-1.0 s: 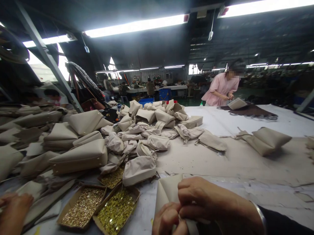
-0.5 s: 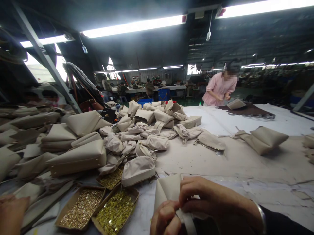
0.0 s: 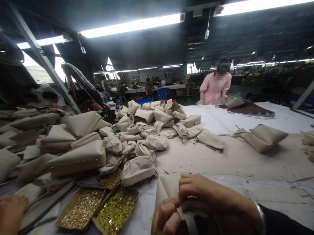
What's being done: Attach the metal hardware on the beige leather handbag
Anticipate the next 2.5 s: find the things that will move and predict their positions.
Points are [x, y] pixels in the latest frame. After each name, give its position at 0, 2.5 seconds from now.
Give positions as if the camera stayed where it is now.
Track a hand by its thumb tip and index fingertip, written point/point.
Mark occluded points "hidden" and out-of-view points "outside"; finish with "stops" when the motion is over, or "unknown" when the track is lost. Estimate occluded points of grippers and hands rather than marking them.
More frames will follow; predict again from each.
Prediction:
beige leather handbag: [175, 206] [166, 204]
left hand: [177, 217]/[180, 218] [178, 195]/[181, 190]
right hand: [178, 209]/[183, 209] [194, 193]/[185, 185]

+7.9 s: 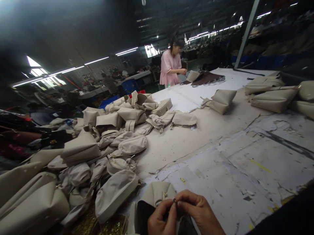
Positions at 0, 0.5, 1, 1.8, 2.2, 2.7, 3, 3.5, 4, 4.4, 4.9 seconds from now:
beige leather handbag: [155, 212] [159, 210] [157, 216] [152, 228] [167, 217] [169, 219] [172, 219] [173, 221] [166, 227] [168, 224] [168, 220]
right hand: [177, 205]/[176, 205] [180, 202]/[180, 201] [179, 213]/[177, 218] [166, 204]/[161, 211] [163, 174]/[159, 177] [163, 183]/[162, 186] [165, 181]/[164, 183] [164, 185]/[163, 186] [159, 195]/[157, 200] [162, 195]/[159, 199] [164, 193]/[162, 197]

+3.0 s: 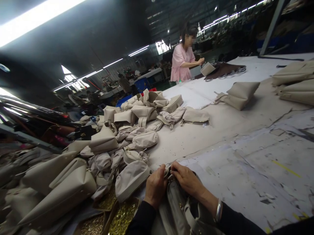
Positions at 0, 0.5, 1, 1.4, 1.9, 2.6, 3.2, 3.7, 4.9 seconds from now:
beige leather handbag: [180, 206] [180, 208] [174, 212] [176, 209] [176, 207] [177, 206] [177, 208] [178, 209] [180, 209]
left hand: [163, 174]/[166, 166] [165, 175]/[167, 169] [164, 176]/[165, 174] [166, 178]/[168, 178] [168, 179]/[170, 180] [167, 179]/[171, 179] [168, 179]/[170, 178] [169, 183]/[168, 173] [166, 183]/[168, 181]
right hand: [173, 172]/[172, 174] [173, 175]/[172, 177] [168, 184]/[166, 188] [170, 184]/[168, 187] [172, 183]/[171, 186] [174, 181]/[173, 170] [173, 183]/[168, 173] [173, 179]/[171, 175] [167, 179]/[169, 176]

